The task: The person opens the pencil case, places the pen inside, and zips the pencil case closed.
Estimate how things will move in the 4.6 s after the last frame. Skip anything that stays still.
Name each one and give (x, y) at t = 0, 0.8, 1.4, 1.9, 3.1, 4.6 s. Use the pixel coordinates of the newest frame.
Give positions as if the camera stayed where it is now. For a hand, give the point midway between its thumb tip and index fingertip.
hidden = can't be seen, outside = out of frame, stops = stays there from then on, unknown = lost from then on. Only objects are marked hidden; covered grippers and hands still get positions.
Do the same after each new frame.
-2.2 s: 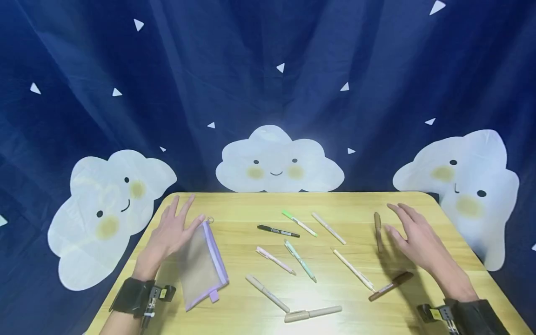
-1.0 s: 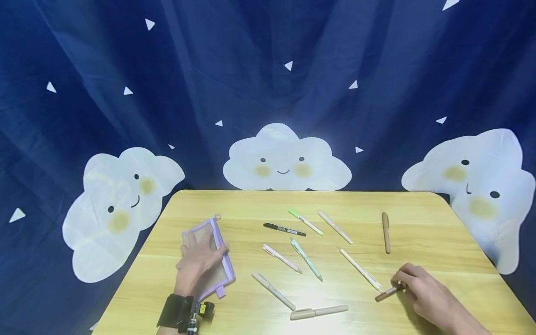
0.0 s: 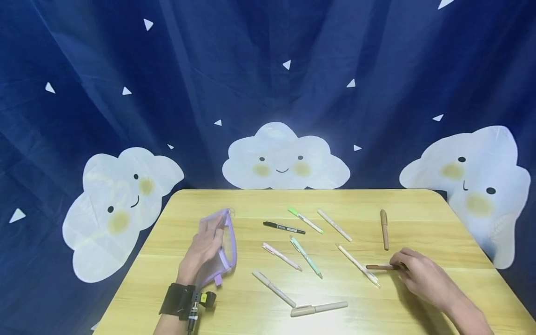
purple mesh pencil case: (215, 249) (222, 249) (224, 250) stops
dark brown pen: (389, 268) (347, 239) (311, 227) (279, 225) (246, 234) hidden
left hand: (219, 222) (230, 219) stops
right hand: (396, 272) (352, 246) (316, 237) (281, 234) (246, 239) (277, 233)

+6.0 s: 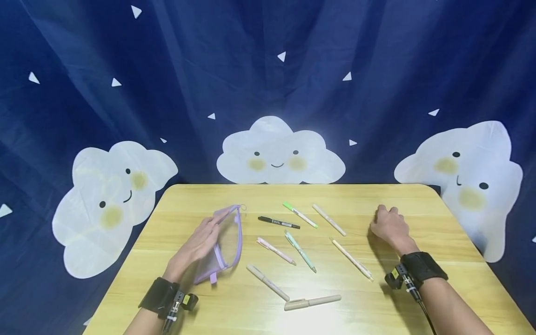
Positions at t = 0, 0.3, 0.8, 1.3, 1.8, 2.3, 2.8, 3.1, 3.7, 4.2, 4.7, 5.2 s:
tan brown pen: (379, 218) (376, 219) (378, 222) (372, 215) (353, 212) (328, 217) (308, 217) (292, 219) (255, 231) (233, 232) hidden hidden
right hand: (380, 217) (381, 218) (381, 223) (373, 216) (355, 215) (331, 219) (310, 221) (293, 222) (255, 234) (236, 235) (233, 236) (251, 235)

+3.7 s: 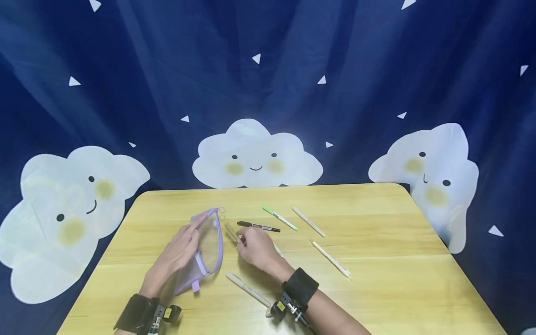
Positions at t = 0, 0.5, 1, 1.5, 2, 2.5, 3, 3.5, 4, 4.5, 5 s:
tan brown pen: (235, 237) (212, 240) hidden hidden hidden hidden hidden hidden hidden hidden hidden
beige capped pen: (295, 305) (295, 305) (295, 305) (295, 305) (295, 305) (295, 305) (285, 309) (286, 310) (277, 284) (262, 254) (250, 240)
right hand: (235, 240) (215, 243) (212, 244) (231, 242) (249, 259) (270, 296) (282, 310) (285, 311) (279, 288) (261, 252) (247, 240)

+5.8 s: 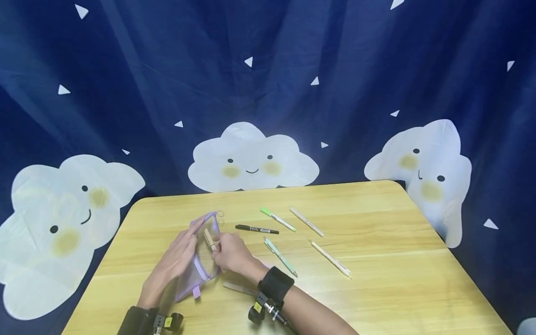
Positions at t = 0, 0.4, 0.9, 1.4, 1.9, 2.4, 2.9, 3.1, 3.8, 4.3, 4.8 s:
beige capped pen: (213, 245) (201, 249) hidden hidden hidden hidden hidden hidden hidden hidden hidden
light gray capped pen: (245, 291) (245, 291) (245, 291) (245, 291) (240, 287) (240, 284) (248, 272) (250, 268) (232, 247) (220, 240) (203, 249)
right hand: (214, 246) (213, 249) (230, 256) (236, 286) (246, 293) (246, 290) (251, 277) (252, 271) (234, 250) (220, 245) (207, 248)

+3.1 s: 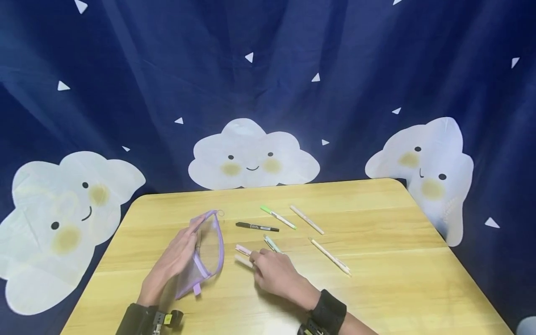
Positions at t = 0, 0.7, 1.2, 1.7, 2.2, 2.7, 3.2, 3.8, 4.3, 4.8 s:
light gray capped pen: (251, 266) (233, 245) (220, 237) (203, 247) stops
right hand: (253, 268) (234, 248) (221, 242) (207, 245) (215, 244) (247, 242) (287, 240) (326, 246) (329, 255) (330, 255)

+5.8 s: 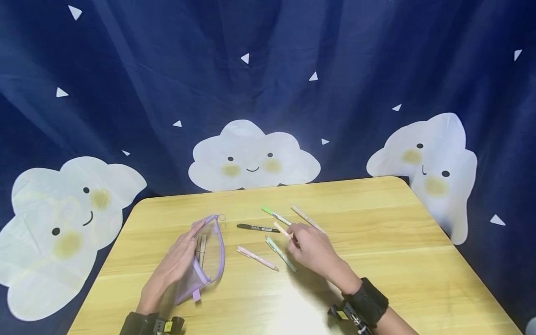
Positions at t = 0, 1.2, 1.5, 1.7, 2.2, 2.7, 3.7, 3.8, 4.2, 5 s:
cream white pen: (288, 235) (222, 243) (216, 244) (209, 248) (206, 251) stops
pale pinkish gray pen: (307, 219) (307, 219) (307, 219) (307, 219) (307, 219) (307, 219) (304, 217) (304, 218) (304, 218) (290, 214)
right hand: (289, 240) (222, 249) (216, 253) (209, 253) (218, 243) (257, 223) (308, 218) (308, 220) (308, 221) (293, 217)

